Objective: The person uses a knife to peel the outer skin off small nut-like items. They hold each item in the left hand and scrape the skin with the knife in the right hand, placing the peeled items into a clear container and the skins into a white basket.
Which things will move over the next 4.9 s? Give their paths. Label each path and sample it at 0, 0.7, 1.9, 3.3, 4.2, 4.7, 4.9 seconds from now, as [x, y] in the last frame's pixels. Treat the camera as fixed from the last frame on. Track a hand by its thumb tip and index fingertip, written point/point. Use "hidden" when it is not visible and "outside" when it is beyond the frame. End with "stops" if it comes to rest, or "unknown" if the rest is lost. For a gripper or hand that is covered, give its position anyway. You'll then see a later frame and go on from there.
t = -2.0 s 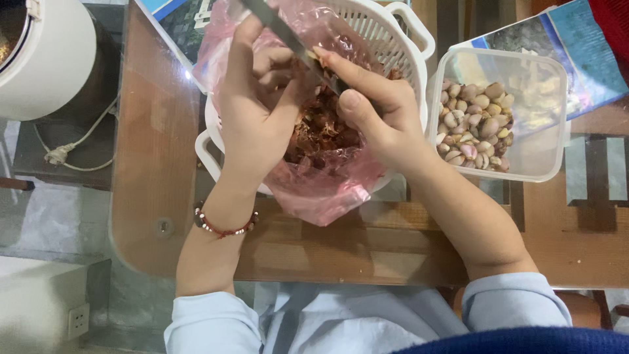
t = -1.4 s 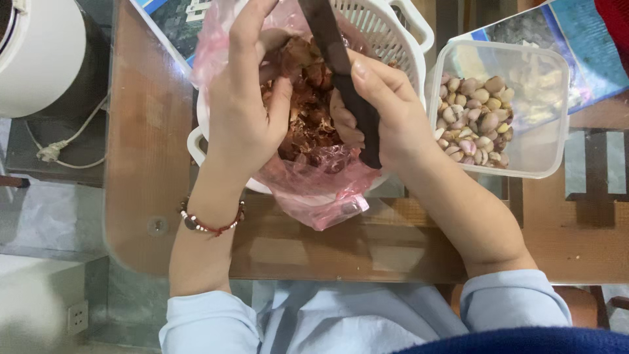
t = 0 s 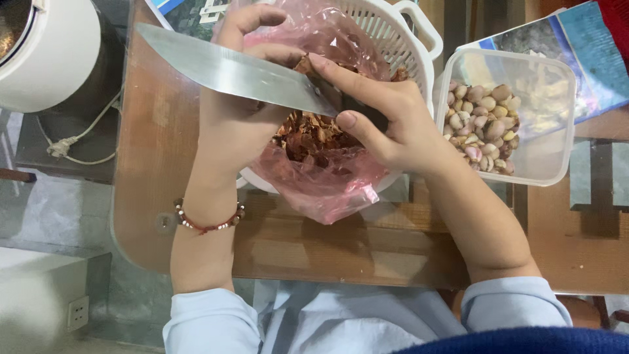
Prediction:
kitchen knife with black handle: [275, 86] [334, 62] [330, 56] [294, 47] [380, 42] [364, 47] [325, 40]
small pale shallot bulb: [303, 65] [300, 67] [304, 56] [313, 63] [343, 82] [343, 85] [333, 94]
small brownish shallot piece: hidden hidden hidden hidden [352, 76] [354, 80] [346, 92]
left hand: [305, 92]/[278, 22] [299, 83]/[273, 18] [309, 71]/[295, 33] [313, 84]/[289, 43] [337, 94]/[322, 53] [332, 103]/[315, 56] [320, 108]/[298, 41]
right hand: [341, 116]/[326, 62] [364, 87]/[331, 62] [359, 90]/[332, 60] [351, 110]/[336, 51] [360, 84]/[352, 84] [353, 90]/[356, 81] [350, 95]/[360, 81]

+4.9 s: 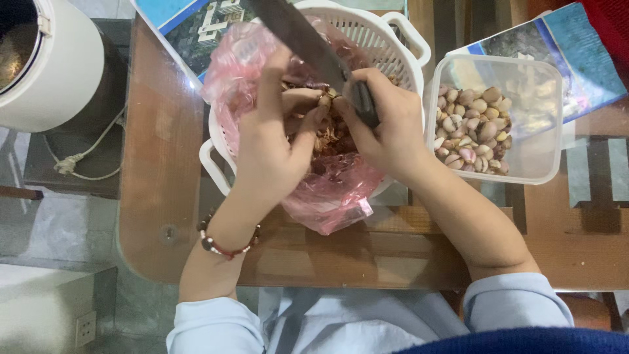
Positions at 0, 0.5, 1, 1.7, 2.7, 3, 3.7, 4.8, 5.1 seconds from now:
kitchen knife with black handle: [314, 49] [429, 40] [331, 52] [314, 51] [265, 84] [276, 63] [273, 64] [324, 66] [311, 64]
small pale shallot bulb: [324, 100] [295, 85] [281, 85] [302, 79] [304, 75] [312, 71] [305, 66] [305, 76] [306, 68]
small brownish shallot piece: [336, 97] [398, 40] hidden hidden [357, 75] stops
left hand: [313, 114]/[288, 51] [291, 88]/[255, 32] [279, 88]/[227, 29] [295, 77]/[271, 26] [301, 88]/[275, 49] [300, 93]/[254, 60] [302, 103]/[245, 66] [293, 79]/[248, 39] [301, 80]/[269, 46]
right hand: [341, 101]/[350, 86] [404, 49]/[411, 51] [355, 80]/[369, 68] [366, 118]/[363, 49] [329, 134]/[328, 74] [332, 124]/[330, 65] [332, 115]/[325, 75] [354, 100]/[325, 73] [342, 109]/[323, 71]

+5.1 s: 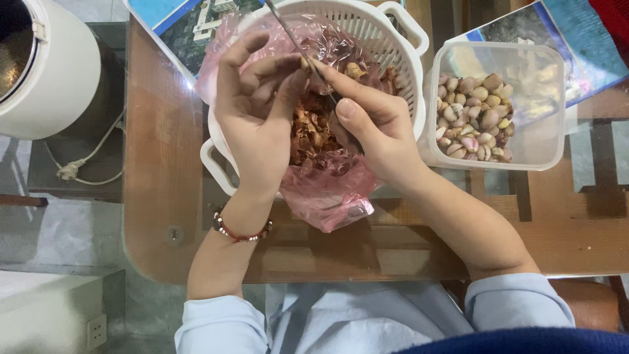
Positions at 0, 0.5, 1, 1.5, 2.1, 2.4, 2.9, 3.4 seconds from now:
kitchen knife with black handle: [310, 61] [316, 68] [323, 64] [328, 72] [263, 97] [266, 85] [289, 66] [277, 72]
small pale shallot bulb: [305, 65] [304, 68] [275, 69] [278, 70] [309, 78] [307, 71] [302, 71] [307, 66]
left hand: [300, 78]/[266, 44] [307, 80]/[270, 44] [269, 81]/[226, 44] [273, 79]/[237, 47] [304, 96]/[300, 75] [299, 90]/[268, 53] [296, 76]/[254, 32] [296, 84]/[275, 35]
right hand: [343, 106]/[322, 67] [349, 105]/[323, 72] [348, 83]/[326, 70] [347, 101]/[331, 57] [342, 132]/[332, 75] [338, 124]/[328, 73] [353, 117]/[337, 58] [340, 119]/[328, 72]

